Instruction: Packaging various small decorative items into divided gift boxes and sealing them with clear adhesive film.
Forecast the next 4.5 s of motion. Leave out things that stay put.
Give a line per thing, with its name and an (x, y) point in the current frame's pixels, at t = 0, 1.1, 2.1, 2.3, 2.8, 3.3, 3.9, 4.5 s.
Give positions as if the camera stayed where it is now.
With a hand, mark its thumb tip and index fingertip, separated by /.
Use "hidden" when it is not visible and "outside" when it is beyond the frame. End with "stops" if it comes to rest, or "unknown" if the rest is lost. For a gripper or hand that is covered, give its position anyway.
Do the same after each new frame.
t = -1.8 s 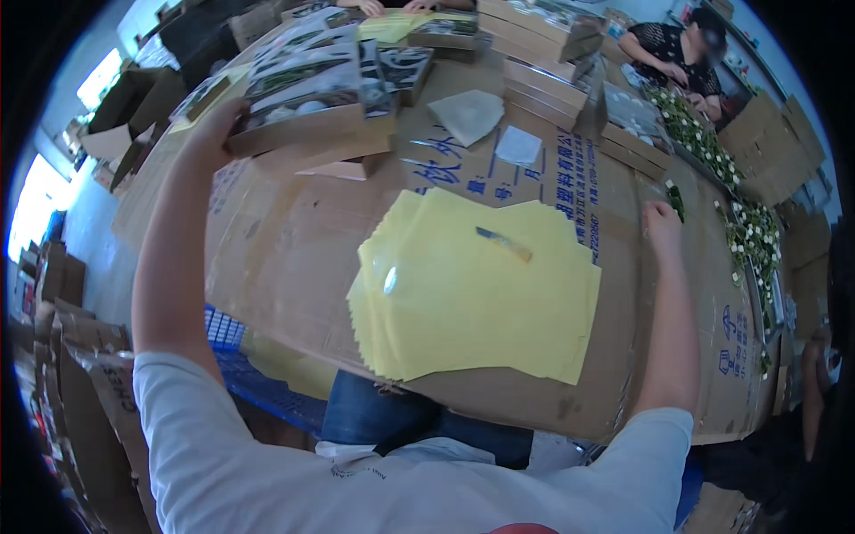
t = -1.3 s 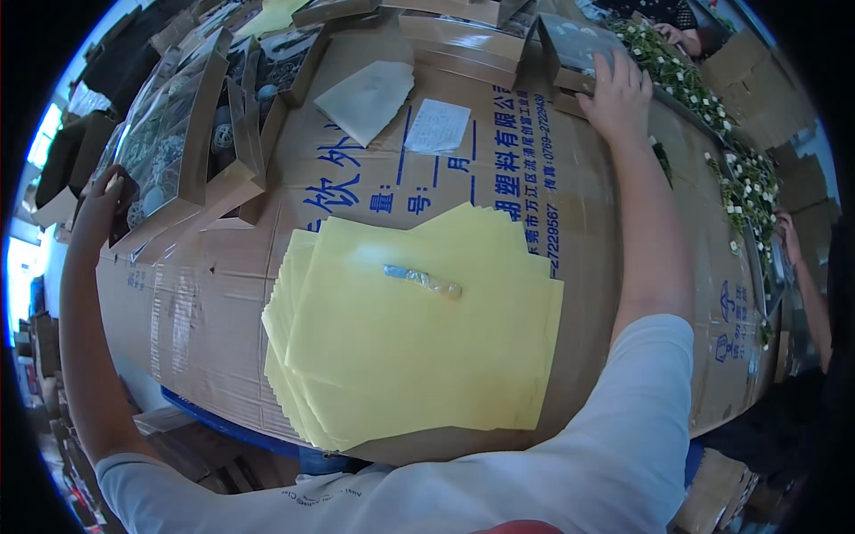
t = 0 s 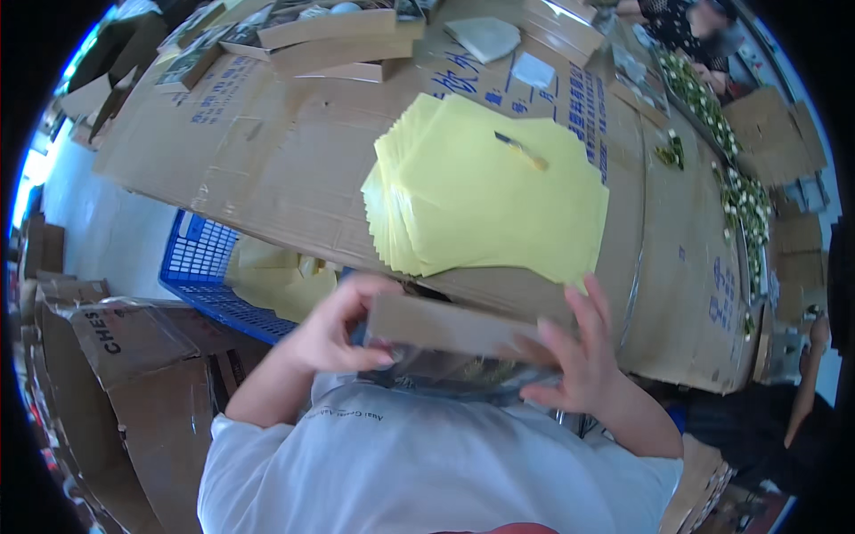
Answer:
divided gift box with clear lid: (461, 344) (479, 320) (479, 320) (497, 324) (487, 347) (492, 348) (495, 360) (460, 329)
small blade with taped handle: (521, 151) (440, 199) (462, 193) (462, 193) (462, 193) (462, 193) (462, 193) (457, 183)
clear round sticker: hidden hidden (483, 260) (486, 277) (486, 314) (479, 321) (472, 332) hidden
left hand: (386, 357)/(389, 277) (418, 239)/(426, 206) (423, 247)/(419, 194) (452, 342)/(466, 283) (451, 363)/(432, 335) (446, 366)/(459, 299) (454, 380)/(489, 341) (395, 356)/(395, 324)
right hand: (519, 384)/(527, 330) (460, 211)/(444, 198) (498, 262)/(500, 251) (497, 275)/(494, 273) (500, 316)/(487, 307) (484, 298)/(482, 304) (477, 328)/(481, 329) (467, 196)/(465, 184)

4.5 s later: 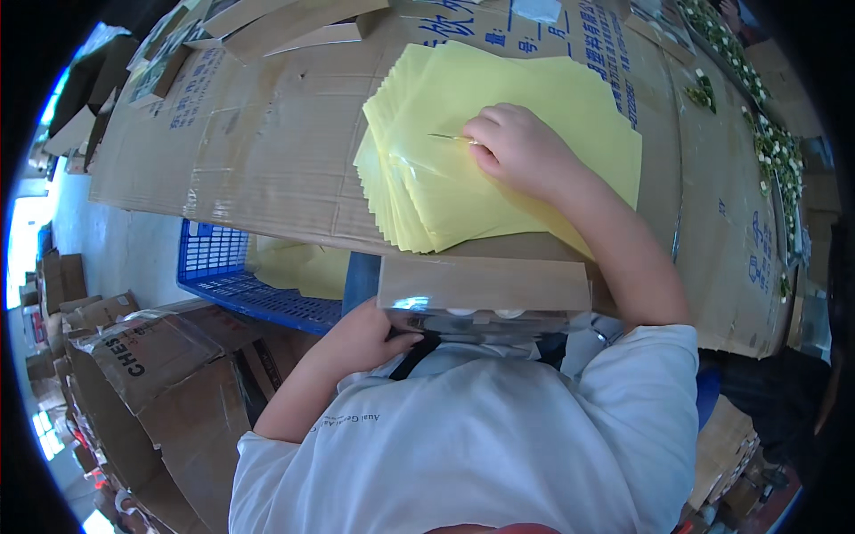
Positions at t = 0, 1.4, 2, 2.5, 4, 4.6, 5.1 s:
divided gift box with clear lid: (484, 299) (484, 296) (500, 308) (495, 337) (489, 296) stops
small blade with taped handle: (461, 138) (484, 133) (484, 133) (484, 133) (472, 93) (499, 113) (499, 113)
clear round sticker: hidden (522, 134) (490, 239) (476, 307) hidden hidden hidden
clear round sticker: hidden hidden hidden hidden hidden (467, 96) (448, 116)
left hand: (414, 337)/(411, 301) (444, 166)/(420, 119) (475, 285)/(472, 210) (447, 368)/(474, 306) (450, 123)/(460, 98) (455, 106)/(450, 88) (419, 119)/(444, 106)
right hand: (475, 151)/(471, 137) (533, 130)/(535, 119) (500, 216)/(494, 218) (485, 299)/(496, 292) (494, 111)/(479, 95) (478, 118)/(486, 71) (473, 140)/(481, 110)

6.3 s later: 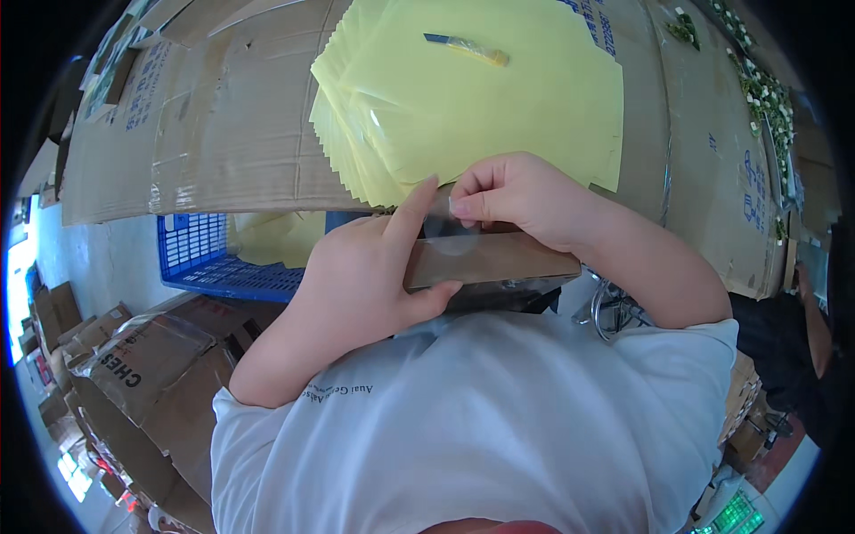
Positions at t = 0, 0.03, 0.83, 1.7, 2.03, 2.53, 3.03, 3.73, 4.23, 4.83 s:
divided gift box with clear lid: (481, 267) (481, 268) (488, 278) (463, 245) (460, 219) (460, 219) (460, 219) (486, 241) (490, 256) (347, 200)
small blade with taped handle: (468, 48) (468, 48) (468, 48) (468, 48) (447, 35) (460, 10) (481, 21) stops
clear round sticker: (452, 231) (451, 233) (461, 247) hidden hidden hidden hidden hidden hidden hidden
clear round sticker: hidden hidden hidden hidden hidden hidden outside (450, 161) (452, 195) hidden
left hand: (437, 285)/(434, 184) (436, 287)/(435, 179) (443, 313)/(477, 262) (376, 307)/(351, 225) (345, 198)/(343, 200) (437, 46)/(438, 17) outside (449, 248)/(440, 191) (444, 269)/(495, 207) (219, 209)/(249, 176)
right hand: (451, 211)/(453, 214) (450, 212)/(453, 217) (470, 244)/(480, 243) (447, 94)/(432, 94) (470, 43)/(454, 32) (487, 30)/(469, 12) (462, 27)/outside (458, 135)/(453, 132) (462, 188)/(460, 191) (504, 155)/(499, 164)

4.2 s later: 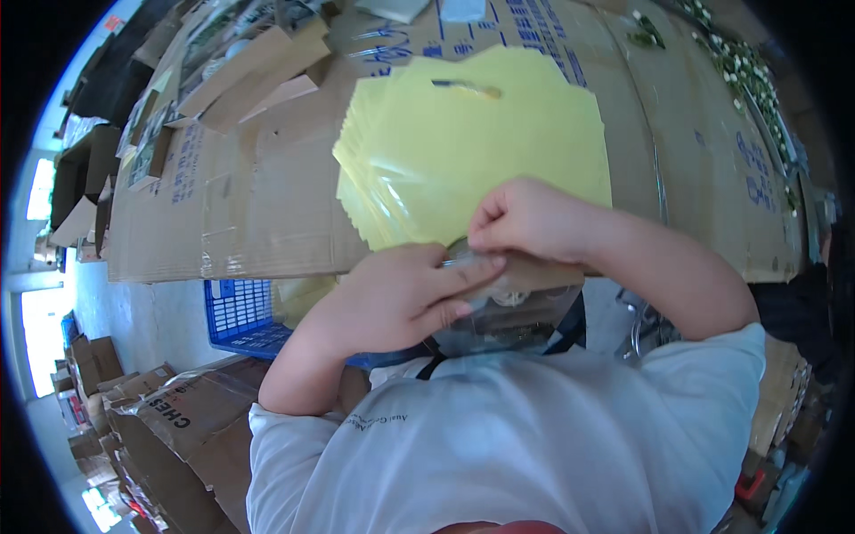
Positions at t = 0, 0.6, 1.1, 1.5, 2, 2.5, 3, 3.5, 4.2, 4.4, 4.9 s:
divided gift box with clear lid: (501, 296) (380, 263) (288, 158) (293, 119) (290, 80) stops
divided gift box with clear lid: hidden hidden (720, 107) (720, 107) (705, 107) (699, 120) (704, 202) (706, 234) (518, 325) (466, 315) (476, 295)
left hand: (463, 312)/(499, 255) (273, 272)/(296, 246) (317, 218)/(286, 165) (294, 176)/(285, 126) (294, 118)/(282, 80) (314, 149)/(315, 138) (311, 255)/(306, 247) (410, 228)/(414, 216) (459, 360)/(441, 291) (400, 338)/(401, 293) (383, 200)/(373, 166)
right hand: (472, 243)/(472, 246) (504, 209)/(503, 218) (608, 196)/(607, 192) (678, 123)/(681, 121) (673, 122)/(689, 100) (708, 114)/(721, 117) (735, 224)/(735, 227) (717, 300)/(706, 296) (610, 302)/(609, 266) (535, 264)/(532, 248) (465, 112)/(462, 96)

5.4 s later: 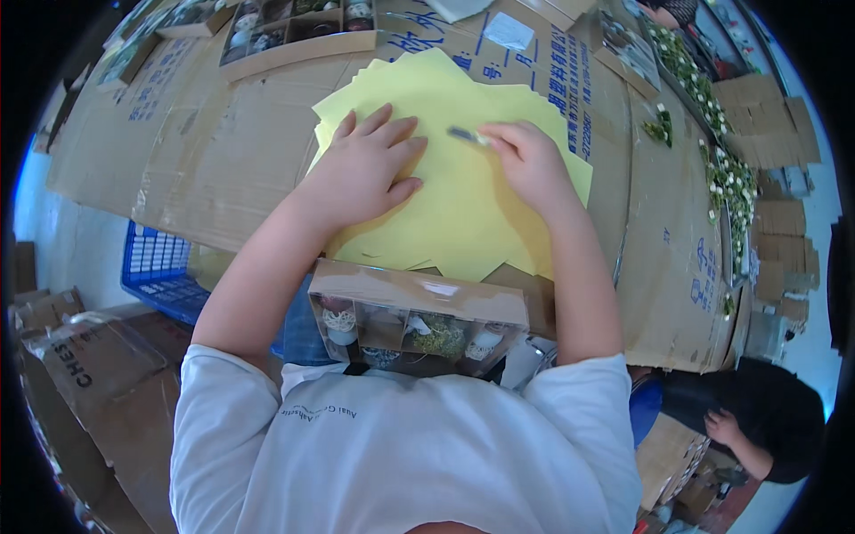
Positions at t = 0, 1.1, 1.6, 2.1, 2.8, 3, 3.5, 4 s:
divided gift box with clear lid: (417, 320) (417, 320) (417, 320) (423, 331) (435, 353) (437, 367) (408, 382) (424, 302)
small blade with taped handle: (473, 138) (450, 178) (464, 182) (464, 182) (464, 182) (464, 182) (464, 182) (458, 176)
clear round sticker: hidden hidden (440, 193) (427, 305) (423, 323) (416, 334) hidden hidden
left hand: (405, 172)/(426, 142) (399, 195)/(410, 178) (353, 170)/(405, 181) (387, 339)/(393, 292) (387, 370)/(427, 317) (387, 387)/(415, 335) (370, 408)/(370, 344) (343, 326)/(330, 298)
right hand: (492, 140)/(484, 129) (474, 169)/(465, 170) (453, 193)/(467, 171) (456, 358)/(446, 277) (419, 301)/(424, 306) (414, 325)/(427, 325) (448, 422)/(444, 372) (469, 180)/(483, 168)

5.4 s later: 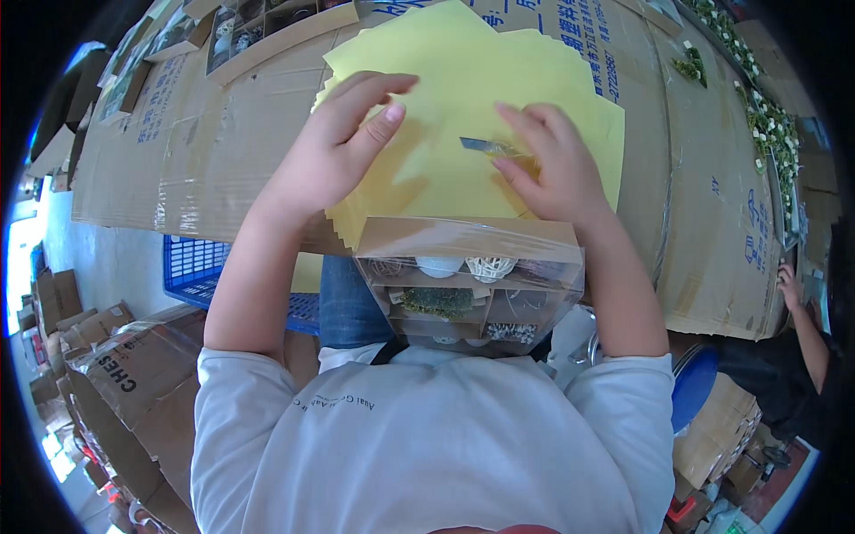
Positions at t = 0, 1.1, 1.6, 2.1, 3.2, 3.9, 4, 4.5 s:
divided gift box with clear lid: (468, 284) (497, 312) (496, 310) (465, 325) (467, 300) (467, 300) (467, 300) (476, 301)
small blade with taped handle: (494, 148) (494, 148) (494, 148) (494, 148) (526, 133) stops
clear round sticker: hidden hidden hidden hidden hidden hidden (506, 140) (474, 254)
left hand: (406, 112)/(411, 81) (448, 330)/(458, 239) (448, 332)/(489, 279) (409, 370)/(406, 279) (476, 142)/(486, 130) (486, 137)/(488, 100) (488, 157)/(498, 122) (441, 311)/(462, 249)
right hand: (506, 160)/(496, 115) (500, 255)/(502, 247) (476, 254)/(484, 260) (467, 255)/(480, 251) (556, 153)/(546, 128) (518, 157)/(525, 113) (515, 164)/(515, 137) (516, 328)/(494, 236)

